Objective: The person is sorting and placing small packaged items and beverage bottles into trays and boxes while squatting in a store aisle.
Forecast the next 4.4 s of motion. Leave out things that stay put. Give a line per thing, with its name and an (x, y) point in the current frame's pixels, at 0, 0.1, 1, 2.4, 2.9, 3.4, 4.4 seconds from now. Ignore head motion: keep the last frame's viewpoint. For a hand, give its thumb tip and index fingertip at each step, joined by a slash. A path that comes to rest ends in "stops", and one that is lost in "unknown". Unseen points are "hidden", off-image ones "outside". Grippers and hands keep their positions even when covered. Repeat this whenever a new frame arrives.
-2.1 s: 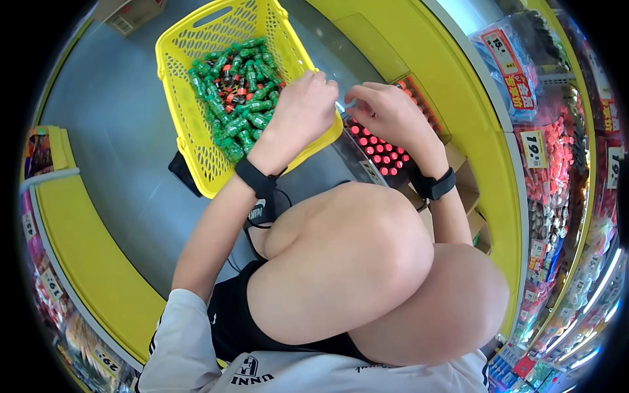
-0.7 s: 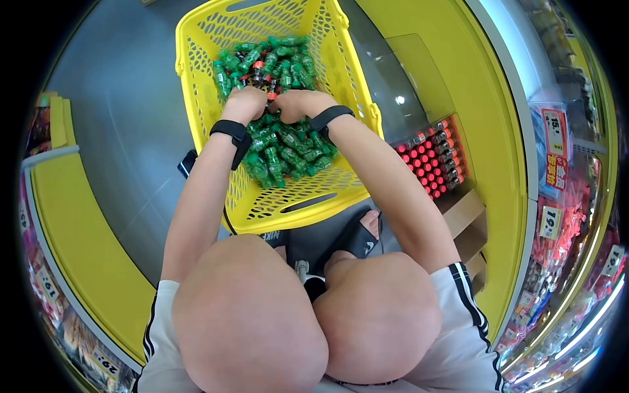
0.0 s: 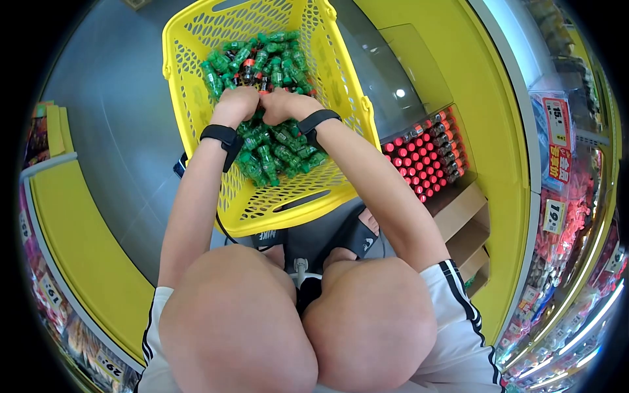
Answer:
mini cola bottle with red cap: (264, 95) (263, 95) (290, 109) (430, 166) (426, 160) hidden hidden
left hand: (243, 107)/(249, 102) (246, 103)/(249, 101) (281, 105)/(286, 99) (440, 146)/(443, 140) (435, 143)/(438, 138) (428, 147)/(431, 143) (423, 155)/(422, 150)
right hand: (272, 119)/(258, 110) (272, 119)/(262, 110) (303, 107)/(308, 100) (414, 169)/(420, 159) (412, 151)/(419, 147) (412, 150)/(424, 145) (416, 151)/(430, 143)

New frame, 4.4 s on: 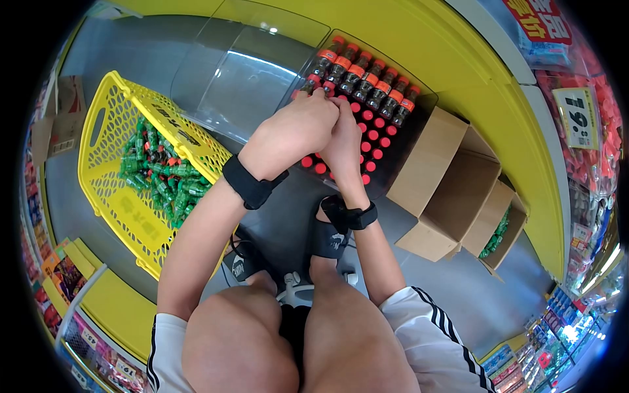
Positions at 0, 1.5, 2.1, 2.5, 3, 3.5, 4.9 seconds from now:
left hand: (313, 127)/(318, 118) (317, 166)/(316, 138) (317, 151)/(319, 134) (243, 174)/(245, 160) (152, 208)/(151, 202) (143, 180)/(146, 175) (177, 184)/(167, 167)
right hand: (314, 121)/(331, 98) (335, 114)/(329, 92) (332, 121)/(327, 104) (272, 174)/(275, 161) (154, 233)/(150, 226) (159, 177)/(165, 161) (164, 156)/(169, 155)

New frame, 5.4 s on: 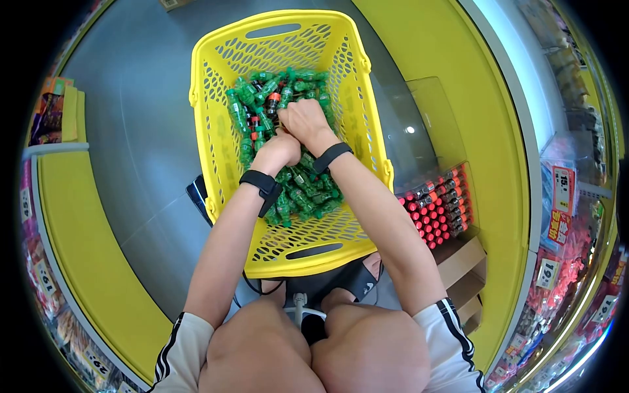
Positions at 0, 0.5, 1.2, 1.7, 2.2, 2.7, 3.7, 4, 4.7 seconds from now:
mini cola bottle with red cap: hidden (310, 127) (350, 163) (406, 203) (430, 221) (446, 217) (438, 207) stops
left hand: (283, 150)/(283, 134) (302, 137)/(301, 131) (347, 166)/(340, 144) (395, 207)/(402, 189) (438, 219)/(440, 210) (446, 216)/(453, 209) (417, 223)/(434, 210) (417, 222)/(432, 208) (419, 223)/(432, 205)
right hand: (285, 117)/(291, 118) (318, 118)/(323, 109) (362, 172)/(370, 168) (418, 217)/(425, 200) (420, 236)/(430, 217) (434, 222)/(446, 207) (433, 209)/(439, 205) stops

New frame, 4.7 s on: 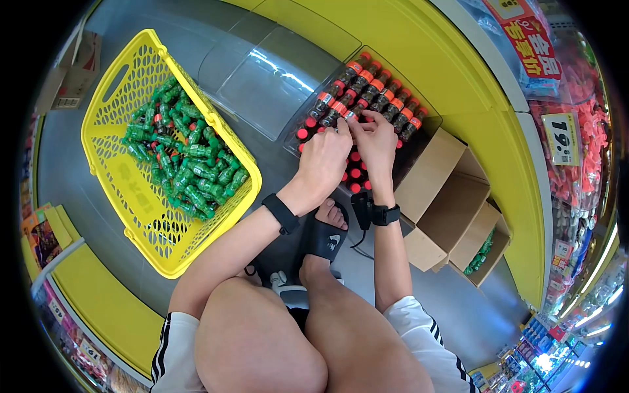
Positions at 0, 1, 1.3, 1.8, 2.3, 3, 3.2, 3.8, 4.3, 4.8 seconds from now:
left hand: (332, 146)/(338, 118) (339, 138)/(340, 133) (318, 140)/(318, 133) (223, 187)/(219, 182) (162, 195)/(162, 190) (200, 142)/(201, 136) (216, 141)/(221, 128) (219, 150)/(223, 141) (220, 144)/(227, 136) (218, 152)/(215, 137)
right hand: (351, 116)/(363, 111) (358, 131)/(358, 123) (343, 150)/(341, 136) (259, 191)/(254, 185) (170, 188)/(168, 177) (204, 117)/(202, 115) (209, 120)/(207, 119) (215, 124)/(216, 119) (207, 126)/(210, 120) (202, 131)/(203, 124)

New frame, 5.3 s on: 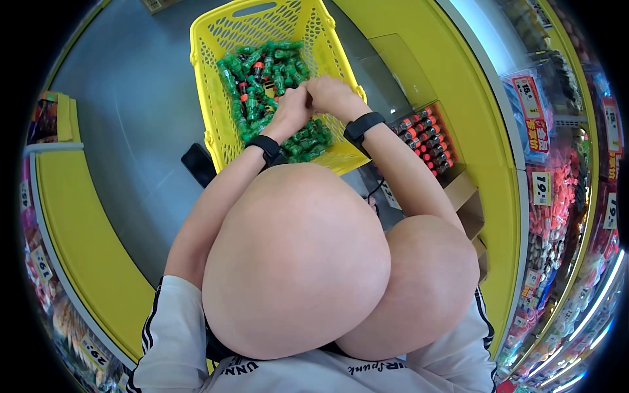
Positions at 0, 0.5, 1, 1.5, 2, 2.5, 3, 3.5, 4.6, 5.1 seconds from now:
mini cola bottle with red cap: hidden hidden hidden (312, 107) (350, 113) (400, 139) (424, 157) hidden (426, 161) (424, 159)
left hand: (315, 104)/(308, 91) (303, 96)/(292, 88) (298, 96)/(296, 95) (303, 91)/(298, 91) (344, 90)/(335, 91) (404, 119)/(395, 113) (434, 140)/(433, 134) (430, 153)/(436, 143) (415, 153)/(426, 140) (409, 161)/(425, 138)
right hand: (314, 101)/(313, 95) (312, 118)/(315, 105) (319, 125)/(317, 116) (320, 118)/(330, 106) (360, 128)/(371, 119) (405, 157)/(409, 144) (416, 168)/(421, 161) (413, 167)/(415, 162) (418, 159)/(423, 157) (417, 157)/(423, 156)

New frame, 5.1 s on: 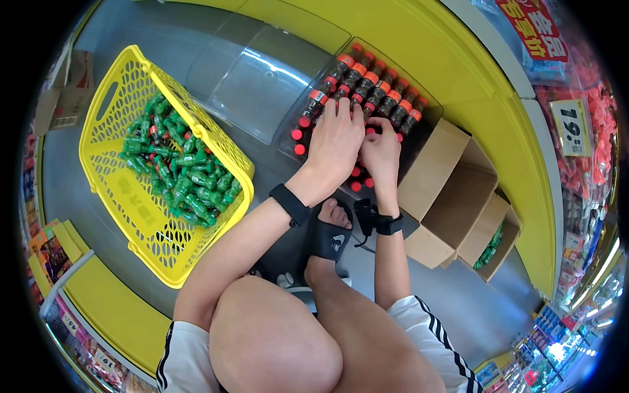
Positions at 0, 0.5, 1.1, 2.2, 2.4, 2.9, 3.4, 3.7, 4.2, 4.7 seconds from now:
mini cola bottle with red cap: (369, 130) (367, 119) (367, 116) hidden hidden hidden hidden hidden hidden hidden
left hand: (345, 144)/(352, 102) (348, 140)/(351, 103) (345, 142)/(351, 103) (323, 135)/(324, 121) (293, 136)/(294, 119) (199, 188)/(194, 174) (167, 165)/(161, 161) (181, 158)/(179, 148) (192, 157)/(197, 148) (200, 157)/(202, 151)
right hand: (356, 132)/(370, 122) (356, 130)/(369, 120) (360, 128)/(367, 118) (345, 141)/(346, 131) (319, 155)/(318, 140) (211, 210)/(202, 193) (169, 179)/(163, 165) (192, 144)/(195, 134) (220, 140)/(224, 137) (218, 141)/(220, 139)

